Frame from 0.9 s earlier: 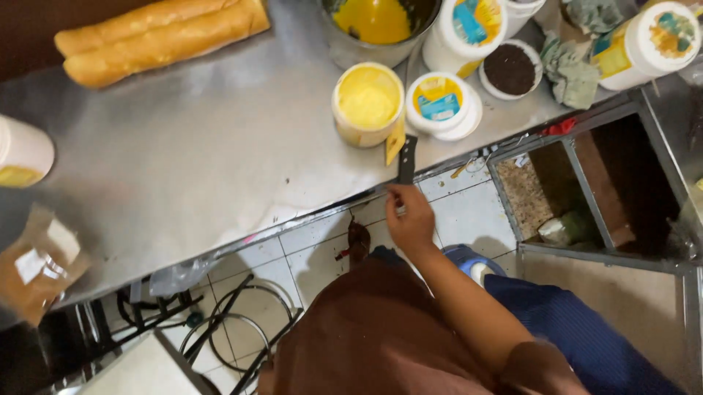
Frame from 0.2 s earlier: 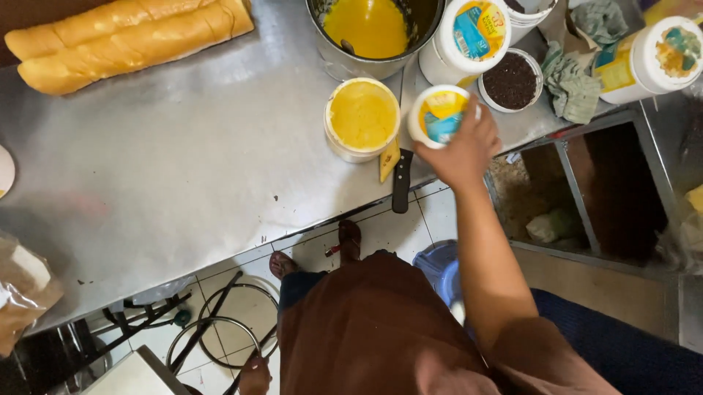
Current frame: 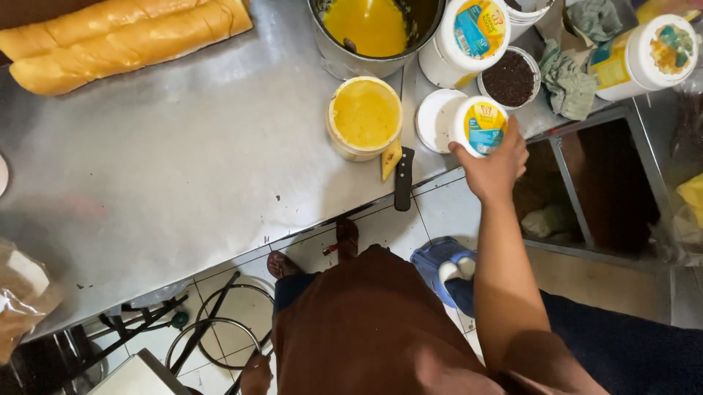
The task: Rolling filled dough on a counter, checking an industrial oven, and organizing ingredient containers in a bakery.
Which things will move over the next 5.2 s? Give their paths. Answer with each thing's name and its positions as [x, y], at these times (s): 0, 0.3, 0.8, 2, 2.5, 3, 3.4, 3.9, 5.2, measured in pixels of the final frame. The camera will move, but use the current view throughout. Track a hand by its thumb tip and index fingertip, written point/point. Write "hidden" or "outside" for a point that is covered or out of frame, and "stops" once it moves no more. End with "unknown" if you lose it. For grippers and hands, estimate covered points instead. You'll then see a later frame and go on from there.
white lid with yellow and blue label: [482, 126] [462, 121] [532, 102] [491, 17] [491, 17] [491, 17] [491, 17] [491, 17] hidden
open tub of yellow margarine: [365, 117] [365, 117] [365, 117] [365, 117] [365, 117] [367, 116] [385, 114] [407, 109] [407, 109]
kitchen knife with black riveted handle: [405, 155] [405, 155] [405, 155] [405, 155] [405, 155] [423, 145] [435, 133] [443, 138] hidden
left hand: [265, 354]/[266, 356] [254, 341]/[262, 338] [256, 336]/[257, 337] [275, 334]/[277, 335] [314, 261]/[310, 263] [375, 154]/[336, 120] [403, 150]/[359, 121] [349, 212]/[345, 195] outside
right hand: [449, 146]/[511, 114] [438, 147]/[491, 109] [500, 110]/[561, 111] [502, 82]/[509, 74] [481, 141]/[493, 137] [428, 192]/[442, 175] [448, 178]/[460, 162] [437, 173]/[445, 160] [318, 308]/[314, 300]

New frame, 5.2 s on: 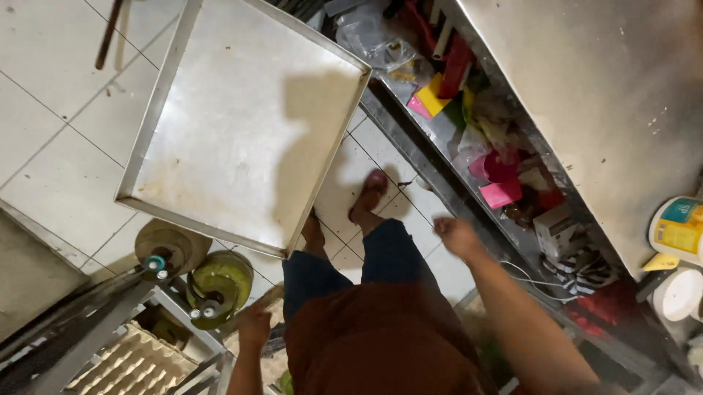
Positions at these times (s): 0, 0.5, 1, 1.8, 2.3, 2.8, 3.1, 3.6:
rectangular metal baking tray: [244, 123] [244, 123] [242, 127] [231, 131] [237, 153] [232, 151] [244, 154] [242, 146]
long thin knife with dark handle: hidden hidden hidden [435, 240] [424, 254] [425, 254] [430, 256] [452, 252]
right hand: [437, 227]/[435, 219] [398, 51]/[394, 50] [389, 35]/[390, 36] [438, 269]/[439, 261] [420, 271]/[419, 266] [420, 270]/[420, 265] [425, 277]/[425, 272] [446, 265]/[447, 256]

